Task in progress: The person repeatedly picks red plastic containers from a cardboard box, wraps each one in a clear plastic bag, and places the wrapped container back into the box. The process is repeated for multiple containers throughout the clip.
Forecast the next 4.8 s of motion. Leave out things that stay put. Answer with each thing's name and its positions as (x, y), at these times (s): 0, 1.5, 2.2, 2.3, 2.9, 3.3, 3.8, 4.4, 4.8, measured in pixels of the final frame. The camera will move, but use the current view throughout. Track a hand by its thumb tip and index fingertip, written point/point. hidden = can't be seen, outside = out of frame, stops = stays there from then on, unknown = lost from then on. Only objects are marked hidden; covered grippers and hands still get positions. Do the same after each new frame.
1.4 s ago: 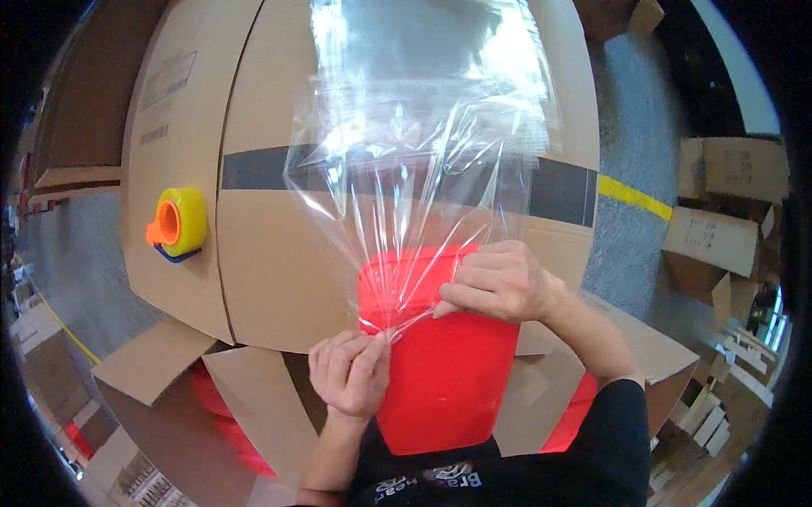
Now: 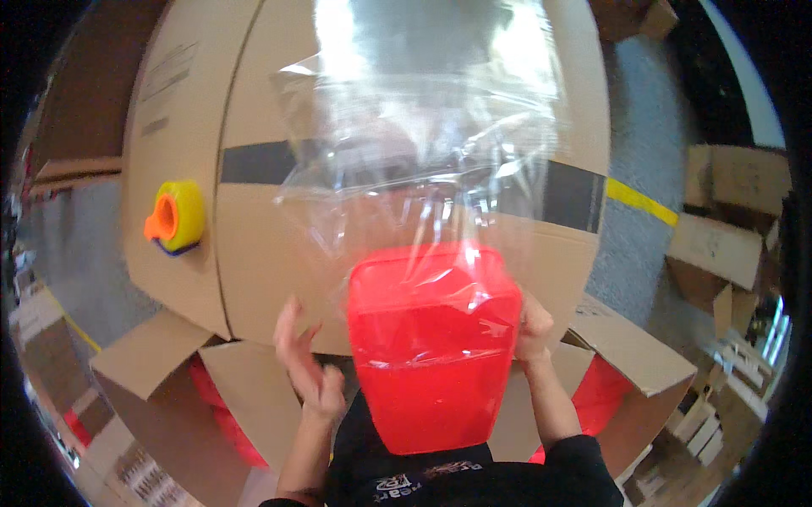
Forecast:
red plastic container: (434, 352) (449, 348) (451, 338) (448, 336) (454, 322) (444, 307) (437, 284) (310, 353) (191, 421)
clear plastic bag: (419, 215) (442, 223) (444, 218) (443, 219) (447, 249) (442, 263) (431, 261) (297, 324) (192, 420)
left hand: (334, 359)/(299, 308) (370, 332)/(369, 314) (356, 346)/(365, 292) (355, 349)/(363, 294) (385, 415)/(381, 376) (393, 403)/(365, 373) (402, 414)/(372, 363) (285, 504)/outside (207, 488)/(186, 460)
right hand: (503, 303)/(509, 281) (524, 325)/(535, 317) (509, 335)/(508, 325) (506, 335)/(505, 326) (505, 380)/(501, 368) (498, 377)/(500, 356) (509, 368)/(500, 355) (402, 232)/(393, 225) (243, 340)/(249, 317)

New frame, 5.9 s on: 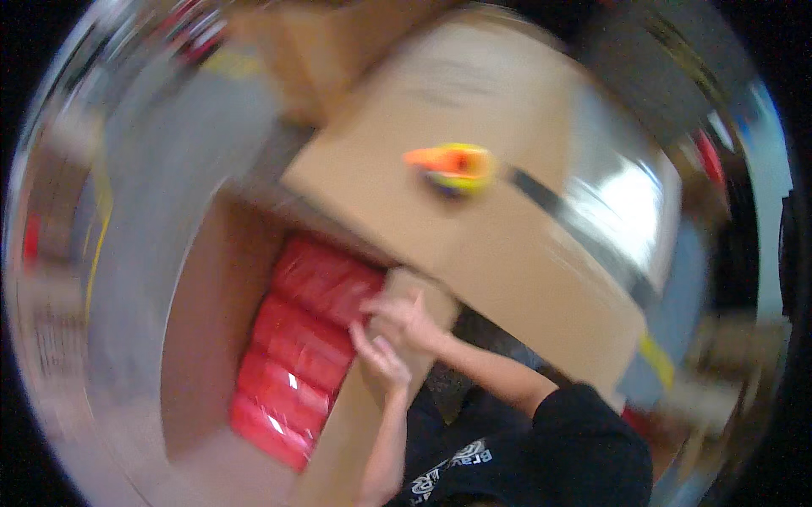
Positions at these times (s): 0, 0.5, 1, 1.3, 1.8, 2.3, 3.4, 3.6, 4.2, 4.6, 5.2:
red plastic container: (619, 434) (619, 434) (598, 423) (623, 445) (630, 400) (564, 344) (605, 311) (608, 309) (595, 318) (591, 325) (606, 313)
clear plastic bag: (615, 203) (615, 203) (615, 203) (615, 203) (615, 203) (615, 203) (589, 227) (594, 235) (610, 242) (621, 247) (619, 251)
left hand: (386, 335)/(359, 324) (648, 415)/(656, 405) (656, 398)/(648, 395) (652, 405)/(649, 404) (605, 354)/(600, 364) (541, 325)/(524, 308) (579, 331)/(584, 305) (584, 333)/(589, 309) (590, 297)/(587, 278) (580, 272)/(583, 265) (566, 310)/(571, 308)
right hand: (380, 329)/(374, 304) (603, 459)/(605, 464) (595, 432)/(580, 450) (605, 468)/(604, 470) (643, 425)/(638, 410) (583, 360)/(568, 359) (587, 274)/(587, 266) (589, 288)/(588, 283) (606, 292)/(606, 293) (606, 296)/(610, 293) (626, 316)/(632, 308)

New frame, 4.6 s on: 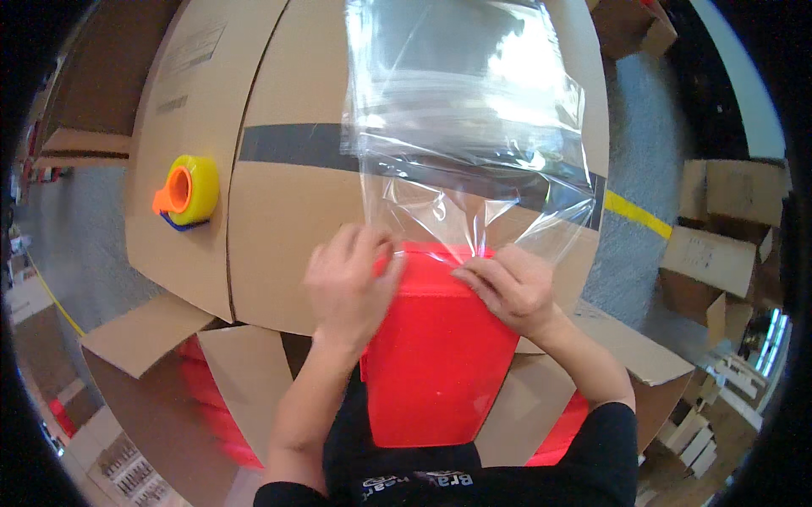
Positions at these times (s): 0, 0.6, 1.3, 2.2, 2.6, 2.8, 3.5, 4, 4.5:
clear plastic bag: (469, 165) (447, 188) (455, 198) (431, 197) (462, 197) (464, 201) (469, 186) (456, 201) (463, 218)
left hand: (393, 249)/(386, 241) (385, 328)/(387, 328) (369, 329)/(365, 300) (360, 334)/(359, 311) (358, 325)/(364, 316) (355, 320)/(361, 313) (352, 310)/(344, 297) (344, 311)/(344, 299) (351, 325)/(352, 315)
right hand: (468, 273)/(474, 267) (534, 287)/(538, 277) (523, 290)/(540, 278) (526, 306)/(536, 297) (517, 323)/(524, 322) (515, 314)/(528, 310) (512, 293)/(531, 286) (513, 291)/(522, 282) (504, 326)/(511, 305)

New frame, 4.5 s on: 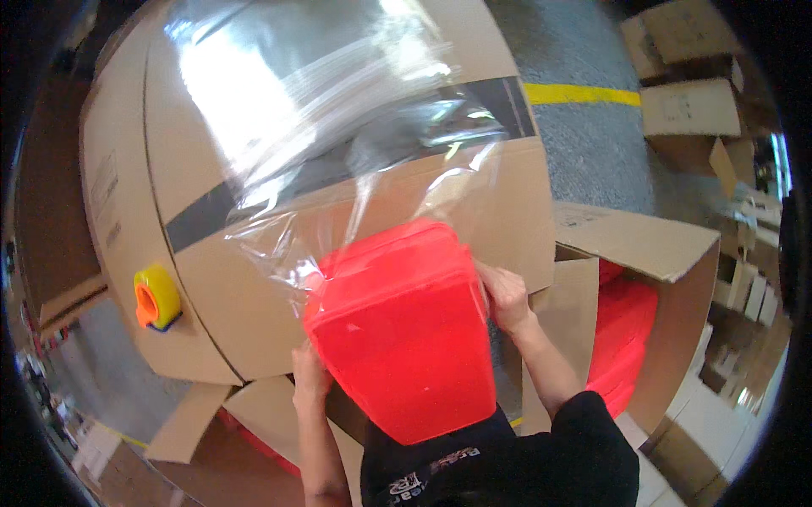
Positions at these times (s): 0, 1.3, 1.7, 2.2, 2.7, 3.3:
red plastic container: (403, 330) (413, 320) (432, 309) (420, 281) (389, 266) (390, 271)
clear plastic bag: (368, 203) (343, 198) (377, 215) (416, 263) (379, 247) (390, 271)
left hand: (332, 344)/(330, 335) (336, 338)/(314, 318) (360, 367)/(349, 334) (403, 418)/(399, 389) (398, 387)/(370, 358) (408, 384)/(406, 373)
right hand: (478, 282)/(472, 259) (480, 267)/(483, 256) (492, 308)/(488, 296) (505, 360)/(500, 352) (496, 340)/(490, 316) (497, 322)/(490, 317)

